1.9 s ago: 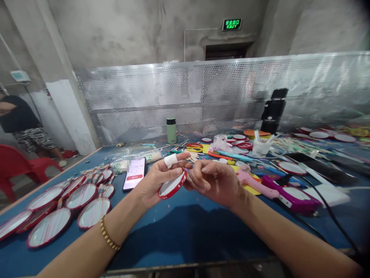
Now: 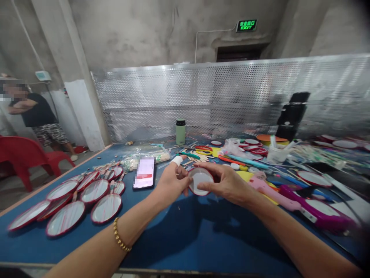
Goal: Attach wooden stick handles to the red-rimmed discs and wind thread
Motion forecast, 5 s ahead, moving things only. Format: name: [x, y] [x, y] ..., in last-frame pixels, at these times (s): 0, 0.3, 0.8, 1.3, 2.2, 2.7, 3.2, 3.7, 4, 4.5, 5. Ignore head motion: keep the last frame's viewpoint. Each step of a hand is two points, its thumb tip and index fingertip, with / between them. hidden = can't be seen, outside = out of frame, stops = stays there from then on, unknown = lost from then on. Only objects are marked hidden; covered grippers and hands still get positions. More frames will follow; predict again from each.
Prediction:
small red-rimmed disc with stick handle: [201, 181] [202, 180] [202, 183] [197, 175] [192, 177] [192, 178] [191, 178] [189, 177] stops
left hand: [193, 178]/[187, 155] [194, 177]/[185, 153] [194, 182]/[190, 159] [189, 172]/[183, 152] [186, 173]/[182, 153] [186, 173]/[183, 153] [184, 174]/[182, 154] [183, 172]/[182, 156] [183, 172]/[182, 160] [180, 169]/[180, 153] [181, 171]/[182, 158]
right hand: [196, 185]/[192, 171] [195, 199]/[192, 170] [191, 198]/[190, 175] [192, 182]/[189, 173] [199, 192]/[186, 170] [196, 187]/[186, 173] [192, 187]/[185, 174] [189, 187]/[184, 175] [189, 188]/[184, 179] [196, 195]/[187, 184] [195, 195]/[189, 186]

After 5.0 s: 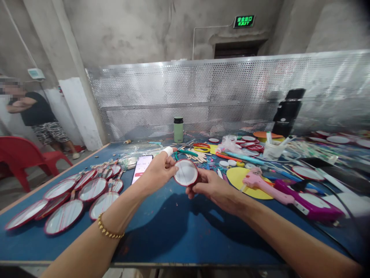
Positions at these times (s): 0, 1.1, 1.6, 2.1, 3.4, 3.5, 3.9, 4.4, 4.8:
small red-rimmed disc with stick handle: [186, 172] [186, 175] [186, 175] [191, 188] [191, 183] [188, 179] [188, 176] [186, 180] [187, 181]
right hand: [192, 191]/[186, 183] [192, 189]/[184, 182] [195, 194]/[180, 178] [190, 175]/[185, 173] [196, 179]/[187, 171] [194, 175]/[187, 173] [190, 177]/[190, 177] [188, 181]/[187, 181] [189, 182]/[189, 183]

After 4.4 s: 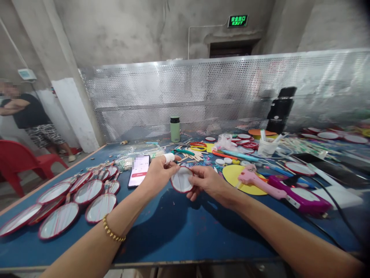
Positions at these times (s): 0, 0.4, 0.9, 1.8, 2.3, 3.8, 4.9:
small red-rimmed disc with stick handle: [183, 179] [183, 180] [184, 182] [184, 181] [179, 168] [173, 160] [178, 164]
left hand: [183, 166]/[181, 160] [182, 167]/[181, 159] [179, 169]/[183, 161] [181, 167]/[182, 158] [175, 167]/[171, 152] [172, 158]/[166, 147] [175, 162]/[171, 150]
right hand: [184, 180]/[184, 180] [185, 180]/[186, 182] [186, 183]/[184, 183] [186, 183]/[185, 183] [207, 148]/[206, 150] [204, 158]/[202, 162] [205, 166]/[207, 162]

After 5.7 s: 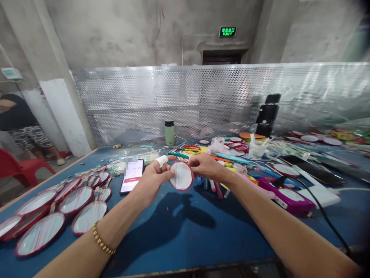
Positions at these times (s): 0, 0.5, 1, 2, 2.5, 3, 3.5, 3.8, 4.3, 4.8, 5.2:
small red-rimmed disc with stick handle: [181, 175] [176, 169] [176, 170] [183, 176] [174, 176] [172, 163] [177, 173] [177, 174] [172, 168] [170, 167] [169, 166]
left hand: [179, 171]/[176, 157] [175, 168]/[172, 156] [175, 168]/[172, 158] [181, 171]/[179, 157] [176, 169]/[180, 154] [170, 162]/[165, 150] [172, 169]/[167, 157] [172, 169]/[167, 157] [166, 164]/[161, 152] [164, 162]/[159, 151] [164, 162]/[159, 151]
right hand: [187, 171]/[188, 173] [181, 178]/[183, 184] [182, 176]/[177, 174] [179, 176]/[182, 180] [194, 155]/[203, 164] [193, 154]/[186, 143] [172, 180]/[169, 163] [169, 180]/[171, 172] [166, 177]/[165, 168] [171, 183]/[163, 167] [176, 184]/[166, 166]

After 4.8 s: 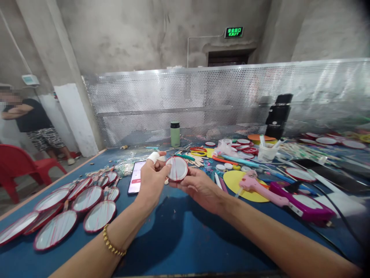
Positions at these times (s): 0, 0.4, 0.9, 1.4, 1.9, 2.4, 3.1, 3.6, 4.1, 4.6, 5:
small red-rimmed disc with stick handle: [177, 169] [177, 169] [178, 168] [177, 168] [179, 169] [179, 168] [181, 176] [186, 189] [189, 195] [188, 196] [188, 198]
left hand: [172, 164]/[166, 153] [171, 164]/[166, 153] [173, 163]/[165, 151] [173, 163]/[164, 152] [175, 163]/[167, 154] [176, 164]/[167, 154] [178, 171]/[172, 162] [181, 184]/[179, 173] [184, 191]/[182, 175] [182, 194]/[184, 175] [183, 194]/[187, 180]
right hand: [179, 186]/[171, 169] [183, 187]/[173, 168] [183, 186]/[173, 167] [183, 183]/[175, 168] [180, 178]/[176, 165] [189, 176]/[184, 167] [224, 137]/[220, 137] [217, 163]/[214, 165] [222, 168]/[217, 170] [221, 166]/[216, 168] [210, 167]/[207, 168]

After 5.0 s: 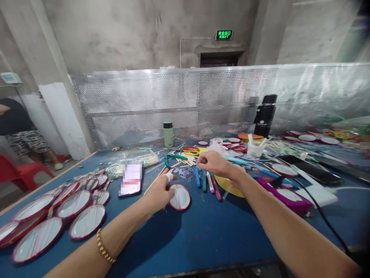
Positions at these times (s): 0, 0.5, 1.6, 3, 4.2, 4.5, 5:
small red-rimmed disc with stick handle: [180, 197] [180, 179] [174, 173] stops
left hand: [175, 193]/[178, 179] [178, 176]/[176, 163] [172, 171]/[171, 159] [168, 167]/[172, 150] [170, 168]/[163, 156] [171, 171]/[165, 158] [168, 167]/[162, 156]
right hand: [201, 165]/[198, 167] [184, 177]/[184, 180] [179, 184]/[179, 184] [183, 170]/[188, 176] [172, 181]/[169, 159] [170, 184]/[166, 165] [167, 175]/[171, 179]

